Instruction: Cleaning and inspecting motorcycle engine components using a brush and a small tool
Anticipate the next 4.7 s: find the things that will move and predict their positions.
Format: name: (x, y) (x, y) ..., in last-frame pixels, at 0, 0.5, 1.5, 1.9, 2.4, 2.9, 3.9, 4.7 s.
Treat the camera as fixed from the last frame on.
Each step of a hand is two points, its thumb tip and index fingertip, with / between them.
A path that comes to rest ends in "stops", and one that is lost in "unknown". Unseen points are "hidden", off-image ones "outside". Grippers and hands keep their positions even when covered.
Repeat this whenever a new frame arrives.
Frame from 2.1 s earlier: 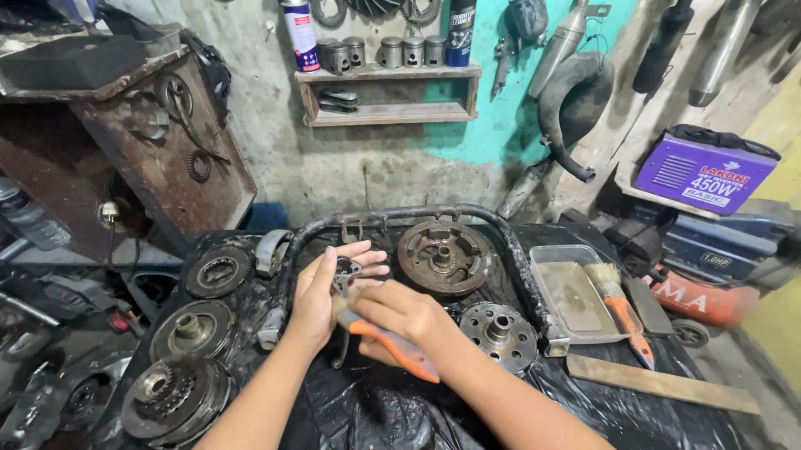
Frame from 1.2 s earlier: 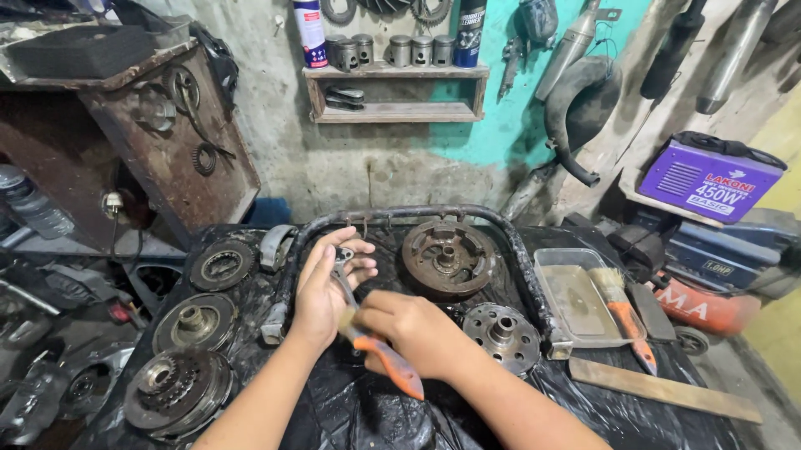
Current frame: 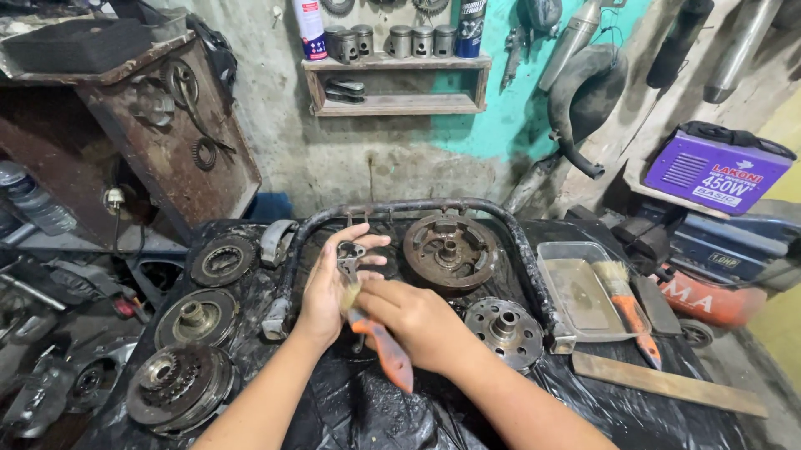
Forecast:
orange-handled paintbrush: (374, 334) (372, 360) (387, 331) (386, 324) (384, 340) (371, 354) (384, 311) (407, 309)
metal motorcycle brake lever: (352, 278) (355, 289) (354, 296) (346, 306) (344, 289) (339, 300) (344, 305) (345, 247)
left hand: (330, 245)/(365, 229) (339, 246)/(362, 230) (336, 246)/(363, 242) (327, 238)/(350, 259) (336, 258)/(347, 264) (339, 253)/(379, 236) (326, 245)/(385, 248) (300, 203)/(340, 208)
right hand: (355, 327)/(358, 307) (378, 373)/(373, 354) (369, 299)/(358, 296) (365, 302)/(358, 285) (368, 333)/(349, 311) (372, 363)/(371, 353) (372, 298)/(374, 273) (386, 298)/(378, 276)

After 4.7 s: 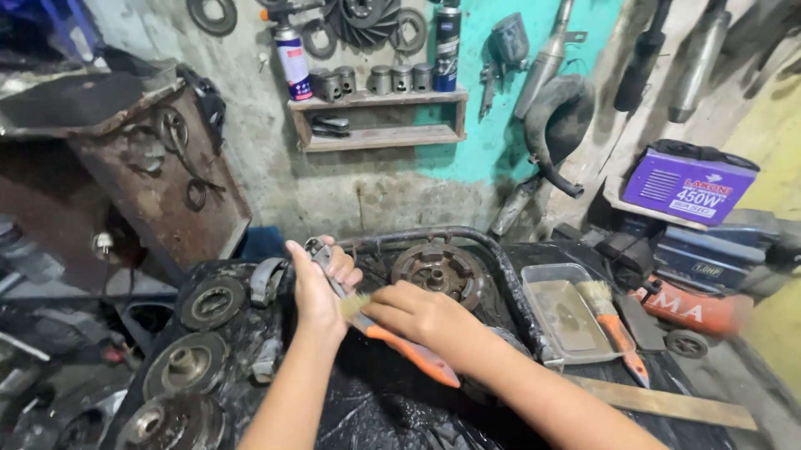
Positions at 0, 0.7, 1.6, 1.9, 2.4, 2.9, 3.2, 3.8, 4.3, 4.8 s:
orange-handled paintbrush: (396, 342) (407, 345) (412, 345) (404, 362) (414, 359) (413, 337) (410, 359) (422, 345) (572, 235) (564, 258)
metal motorcycle brake lever: (334, 283) (361, 288) (378, 293) (362, 297) (336, 295) (374, 299) (373, 305) (381, 298) (379, 310) (379, 311)
left hand: (288, 242)/(328, 245) (338, 257)/(362, 259) (361, 262)/(391, 254) (340, 258)/(370, 254) (304, 258)/(334, 249) (352, 254)/(380, 264) (356, 254)/(382, 265) (365, 260)/(408, 250) (363, 265)/(403, 283) (365, 265)/(402, 257)
right hand: (375, 333)/(365, 312) (392, 332)/(390, 309) (397, 335)/(393, 318) (395, 355)/(390, 343) (392, 347)/(383, 326) (397, 322)/(392, 305) (400, 352)/(402, 345) (405, 324)/(396, 308) (546, 263)/(547, 249) (555, 288)/(555, 292)

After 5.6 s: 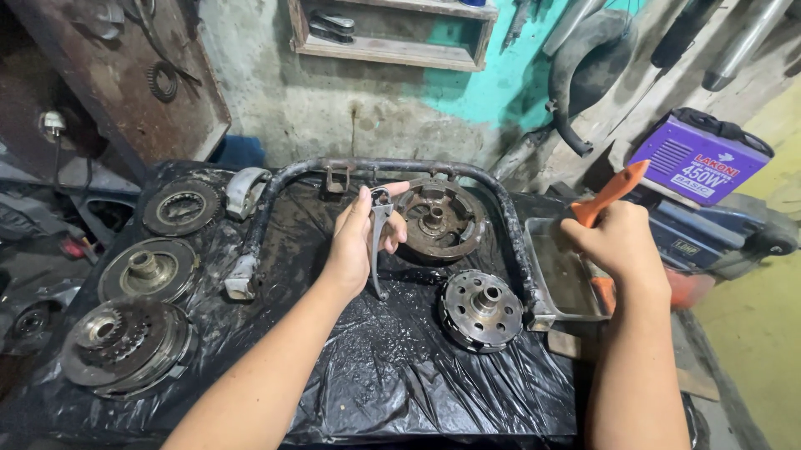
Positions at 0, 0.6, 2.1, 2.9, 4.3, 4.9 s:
orange-handled paintbrush: (597, 205) (581, 214) (651, 187) (623, 195) (391, 244) (420, 204)
left hand: (365, 189)/(406, 186) (365, 189)/(406, 187) (371, 190)/(412, 188) (378, 195)/(417, 190) (360, 183)/(399, 170) (357, 187)/(394, 176)
right hand: (572, 225)/(595, 239) (558, 237)/(568, 246) (621, 177)/(619, 176) (596, 182)/(563, 181) (381, 268)/(372, 253) (382, 217)/(387, 203)

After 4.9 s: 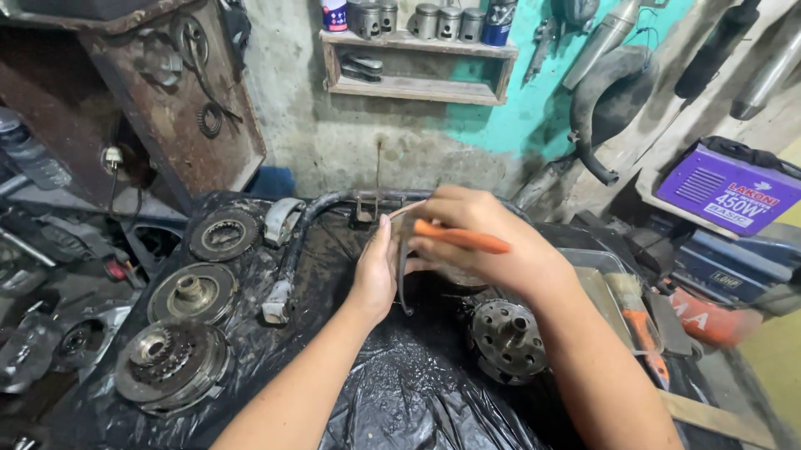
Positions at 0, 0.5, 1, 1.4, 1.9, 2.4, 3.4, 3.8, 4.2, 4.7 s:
orange-handled paintbrush: (448, 234) (450, 233) (458, 230) (482, 222) (482, 246) (473, 227) (449, 248) (438, 270) (446, 240) (450, 248)
metal motorcycle brake lever: (402, 265) (406, 265) (407, 266) (412, 269) (431, 274) (429, 267) (428, 269) (423, 264) stops
left hand: (386, 216)/(421, 206) (389, 213)/(428, 209) (387, 216)/(434, 217) (404, 226)/(428, 214) (444, 253)/(443, 244) (425, 275)/(448, 223) (412, 252)/(439, 217) (398, 221)/(439, 211) (394, 219)/(429, 213) (402, 225)/(434, 220)
right hand: (412, 244)/(416, 232) (423, 245)/(420, 231) (430, 241)/(423, 226) (439, 226)/(437, 206) (441, 253)/(433, 227) (451, 232)/(438, 210) (432, 270)/(426, 256) (430, 292)/(431, 281) (417, 250)/(409, 232) (428, 266)/(419, 254)

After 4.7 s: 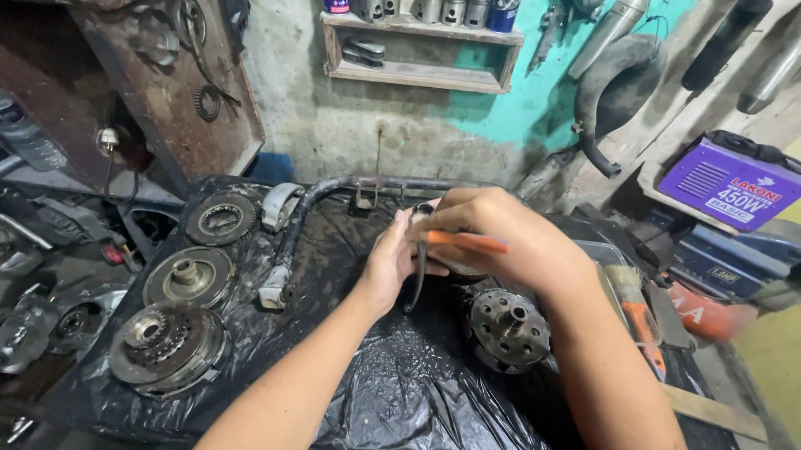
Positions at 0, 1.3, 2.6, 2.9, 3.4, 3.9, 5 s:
orange-handled paintbrush: (451, 238) (437, 234) (420, 247) (423, 260) (418, 263) (414, 271) (470, 283)
metal motorcycle brake lever: (421, 259) (411, 251) (405, 241) (412, 243) (403, 240) (399, 235) (415, 269)
left hand: (402, 215)/(434, 210) (399, 205)/(416, 189) (411, 211)/(421, 201) (426, 222)/(430, 200) (404, 210)/(413, 193) (394, 203)/(408, 192) (428, 271)/(431, 237)
right hand: (428, 255)/(419, 243) (410, 250)/(401, 229) (412, 268)/(405, 254) (412, 268)/(411, 259) (403, 278)/(402, 269) (406, 290)/(404, 280) (434, 271)/(432, 247)

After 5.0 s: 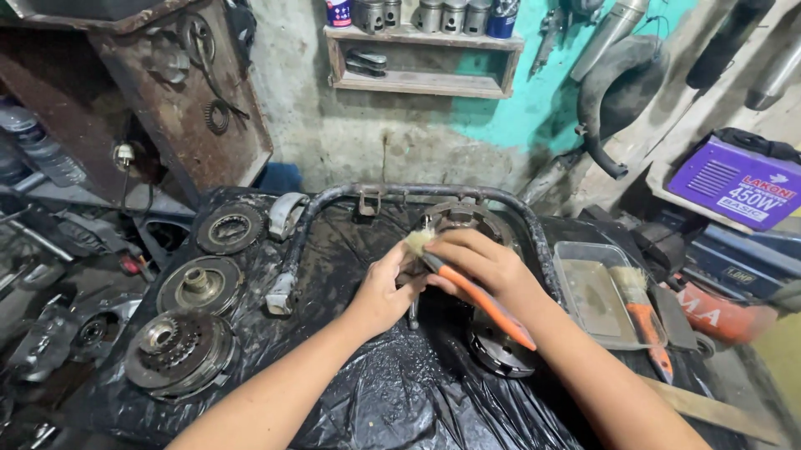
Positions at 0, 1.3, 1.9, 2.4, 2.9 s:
orange-handled paintbrush: (468, 288) (447, 301) (453, 289) (468, 292) (499, 277)
metal motorcycle brake lever: (417, 275) (415, 257) stops
left hand: (430, 276)/(432, 243) (400, 278)/(423, 222) (402, 277)/(419, 219) (400, 270)/(408, 227) (405, 256)/(418, 225)
right hand: (432, 276)/(430, 253) (418, 307)/(417, 290) (423, 287)/(422, 269) (434, 277)/(434, 253) (456, 264)/(448, 248)

